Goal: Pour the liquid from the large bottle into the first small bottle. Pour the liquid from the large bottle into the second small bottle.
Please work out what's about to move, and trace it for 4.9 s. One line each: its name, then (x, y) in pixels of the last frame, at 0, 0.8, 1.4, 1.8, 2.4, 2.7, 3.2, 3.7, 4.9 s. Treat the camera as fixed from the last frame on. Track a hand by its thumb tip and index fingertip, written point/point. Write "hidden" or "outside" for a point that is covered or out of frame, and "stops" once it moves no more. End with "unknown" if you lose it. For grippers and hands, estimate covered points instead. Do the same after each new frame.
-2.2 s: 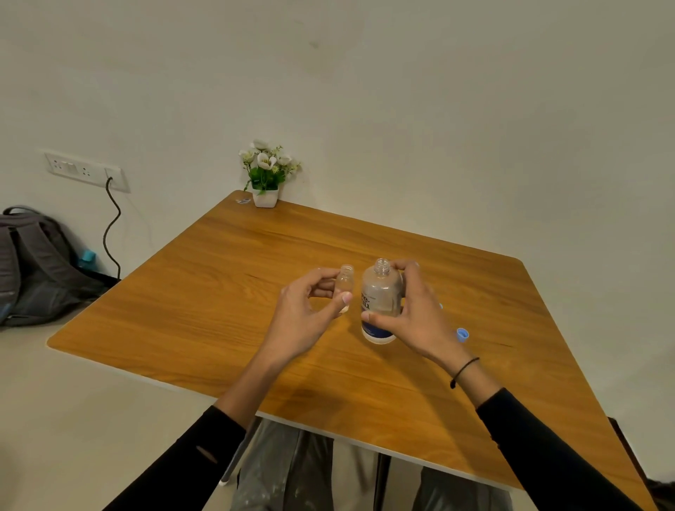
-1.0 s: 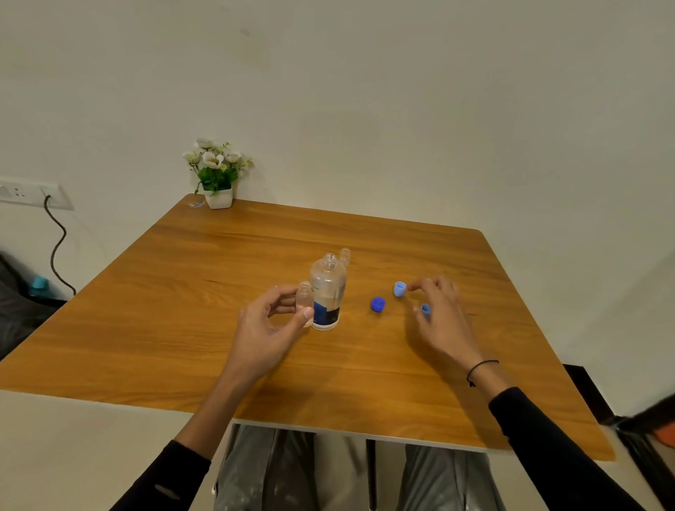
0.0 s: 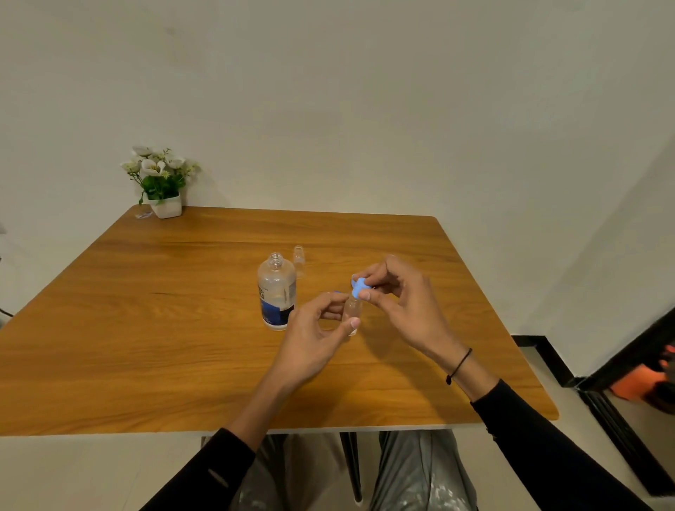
large clear bottle with blue label: (277, 292) (277, 292) (277, 292) (277, 292) (277, 292) (277, 291) (296, 289) (325, 278) (320, 287)
small clear bottle: (352, 312) (361, 316) (380, 312) (394, 291) (391, 288) (389, 286) (389, 286) (389, 286) hidden
small clear bottle: (299, 259) (299, 259) (299, 259) (299, 259) (299, 259) (299, 259) (299, 259) (287, 274) (275, 286)
small light blue cap: (361, 287) (370, 298) (388, 296) (397, 276) stops
left hand: (357, 318)/(354, 296) (370, 320)/(365, 296) (387, 317)/(382, 296) (398, 298)/(391, 282) (332, 318)/(328, 308) (245, 309)/(243, 296) (300, 276)/(292, 244) (296, 277)/(293, 260) (283, 288)/(283, 268)
right hand: (361, 290)/(369, 285) (378, 299)/(378, 299) (391, 294)/(392, 290) (409, 274)/(414, 259) (368, 260)/(370, 247) (279, 317)/(292, 270) (275, 305)/(298, 275) (309, 298)/(328, 237) (322, 316)/(310, 254)

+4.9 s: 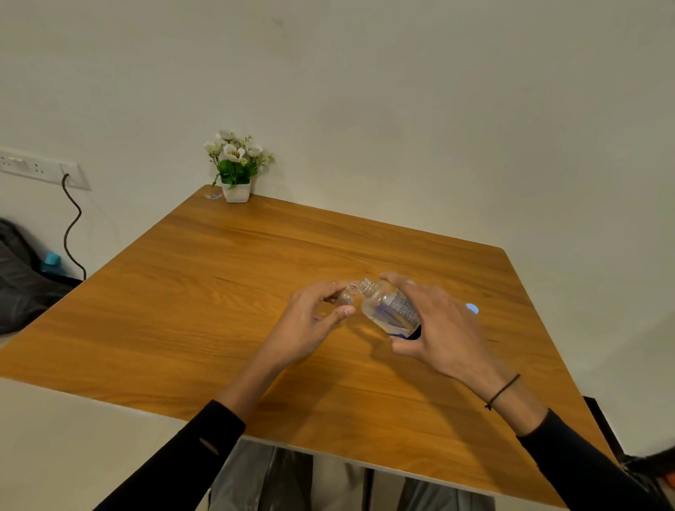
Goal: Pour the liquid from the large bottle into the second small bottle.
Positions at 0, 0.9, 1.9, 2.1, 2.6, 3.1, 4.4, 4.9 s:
right hand: (388, 341)/(387, 273) (390, 342)/(384, 271) (394, 341)/(385, 268) (395, 341)/(384, 269) (395, 340)/(384, 268) (394, 337)/(382, 265) (387, 331)/(375, 260) (386, 329)/(373, 258)

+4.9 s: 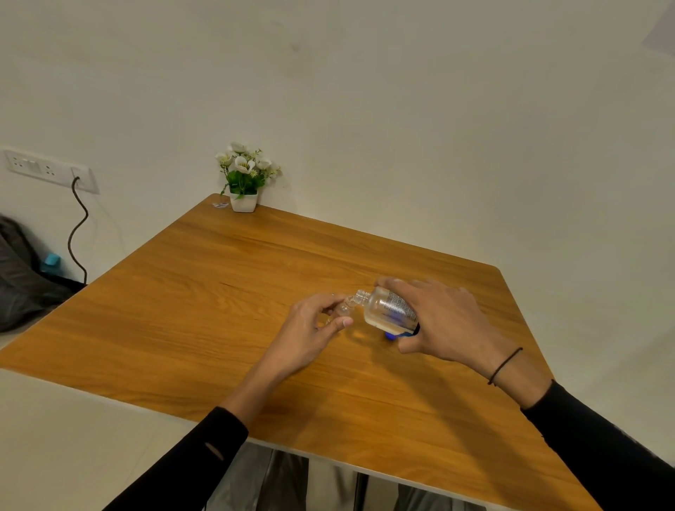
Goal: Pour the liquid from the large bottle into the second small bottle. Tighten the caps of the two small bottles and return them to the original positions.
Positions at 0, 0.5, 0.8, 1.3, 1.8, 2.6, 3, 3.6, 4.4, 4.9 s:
large clear bottle with blue label: (391, 312) (390, 312) (386, 315) (365, 317) (344, 319) stops
small clear bottle: (342, 309) (342, 310) (341, 305) (327, 285) (312, 289) (311, 278) (324, 276) (329, 279) (329, 281) (324, 282)
small light blue cap: hidden hidden hidden (419, 315) (419, 315) (401, 294) (352, 239) (340, 256) (339, 263) (333, 263)
left hand: (352, 318)/(352, 296) (354, 316)/(353, 294) (349, 312)/(352, 289) (332, 290)/(335, 268) (317, 294)/(320, 272) (316, 284)/(320, 259) (331, 282)/(330, 256) (339, 281)/(336, 262) stops
right hand: (386, 338)/(377, 269) (388, 339)/(377, 271) (383, 342)/(378, 278) (339, 336)/(373, 285) (317, 338)/(353, 299) (401, 298)/(400, 282) (340, 248)/(351, 236) (322, 267)/(333, 255) (343, 261)/(336, 254) (322, 267)/(330, 245)

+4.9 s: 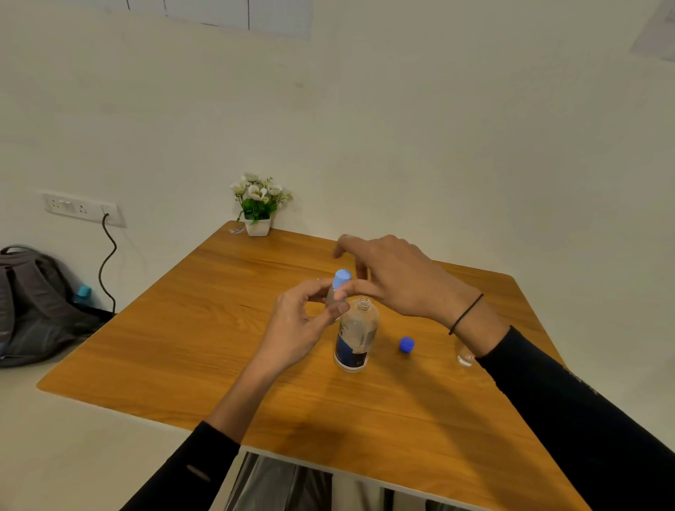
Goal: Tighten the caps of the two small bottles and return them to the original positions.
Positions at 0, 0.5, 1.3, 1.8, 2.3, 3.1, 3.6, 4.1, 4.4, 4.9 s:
small clear bottle: (467, 355) (467, 355) (467, 355) (467, 355) (467, 355) (471, 341) (486, 338) (477, 334) (482, 299) (476, 262)
small clear bottle: (335, 298) (342, 299) (436, 309) (438, 318) (446, 320) (446, 320) (446, 320) (444, 316) (454, 287) (458, 258)
small light blue cap: (481, 335) (481, 335) (481, 335) (481, 335) (481, 335) (494, 325) (493, 322) (487, 317) (491, 285) (482, 251)
small light blue cap: (342, 279) (349, 279) (450, 291) (447, 303) (446, 305) (446, 305) (446, 305) (446, 303) (456, 275) (462, 248)
left hand: (349, 301)/(343, 282) (355, 302)/(351, 282) (444, 308)/(443, 300) (438, 320)/(444, 314) (439, 329)/(434, 313) (478, 349)/(480, 341) (463, 350)/(451, 317) (449, 320)/(439, 308) (455, 293)/(452, 288) (460, 267)/(455, 263)
right hand: (332, 284)/(339, 263) (344, 284)/(357, 272) (440, 290)/(453, 289) (442, 307)/(450, 304) (458, 318)/(463, 300) (483, 331)/(489, 330) (480, 326)/(490, 326) (467, 335)/(475, 332) (472, 304)/(481, 305) (466, 268)/(474, 270)

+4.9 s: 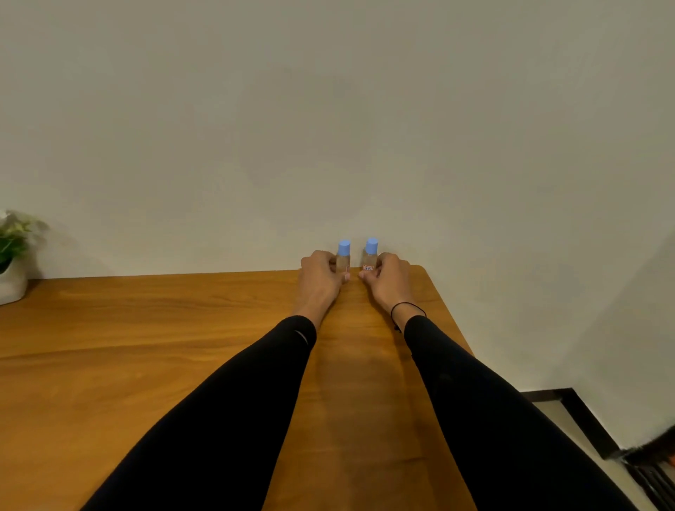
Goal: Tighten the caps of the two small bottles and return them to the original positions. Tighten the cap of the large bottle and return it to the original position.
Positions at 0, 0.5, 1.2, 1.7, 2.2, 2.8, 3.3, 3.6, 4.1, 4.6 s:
left hand: (349, 274)/(343, 269) (351, 283)/(339, 278) outside outside outside outside outside outside outside outside
right hand: (359, 271)/(370, 273) (367, 288)/(381, 277) outside/(215, 496) (179, 493)/(172, 493) outside outside outside outside outside outside

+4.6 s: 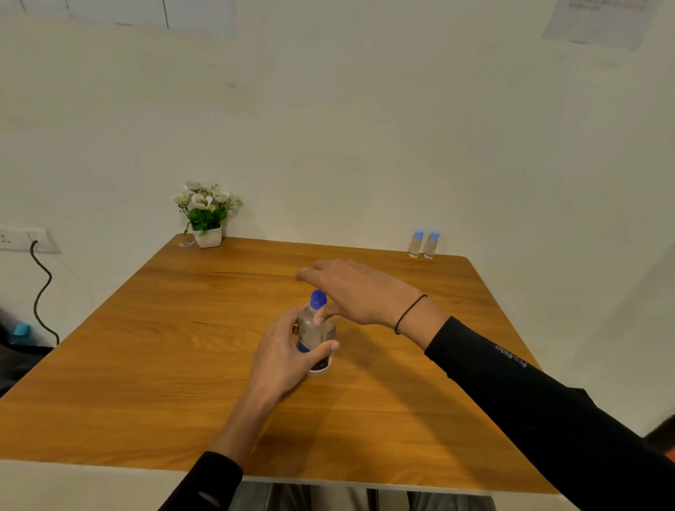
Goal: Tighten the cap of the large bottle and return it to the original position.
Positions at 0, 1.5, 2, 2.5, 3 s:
large clear bottle with blue label: (316, 336) (315, 330) (307, 311) (266, 256) (248, 223)
dark blue cap: (319, 299) (318, 294) (307, 278) (264, 227) (245, 200)
left hand: (338, 342)/(316, 314) (336, 337)/(316, 303) (323, 319)/(307, 287) (275, 280)/(265, 259) (246, 242)/(244, 243)
right hand: (315, 313)/(308, 289) (309, 307)/(316, 254) (307, 322)/(315, 293) (263, 265)/(275, 250) (245, 233)/(257, 222)

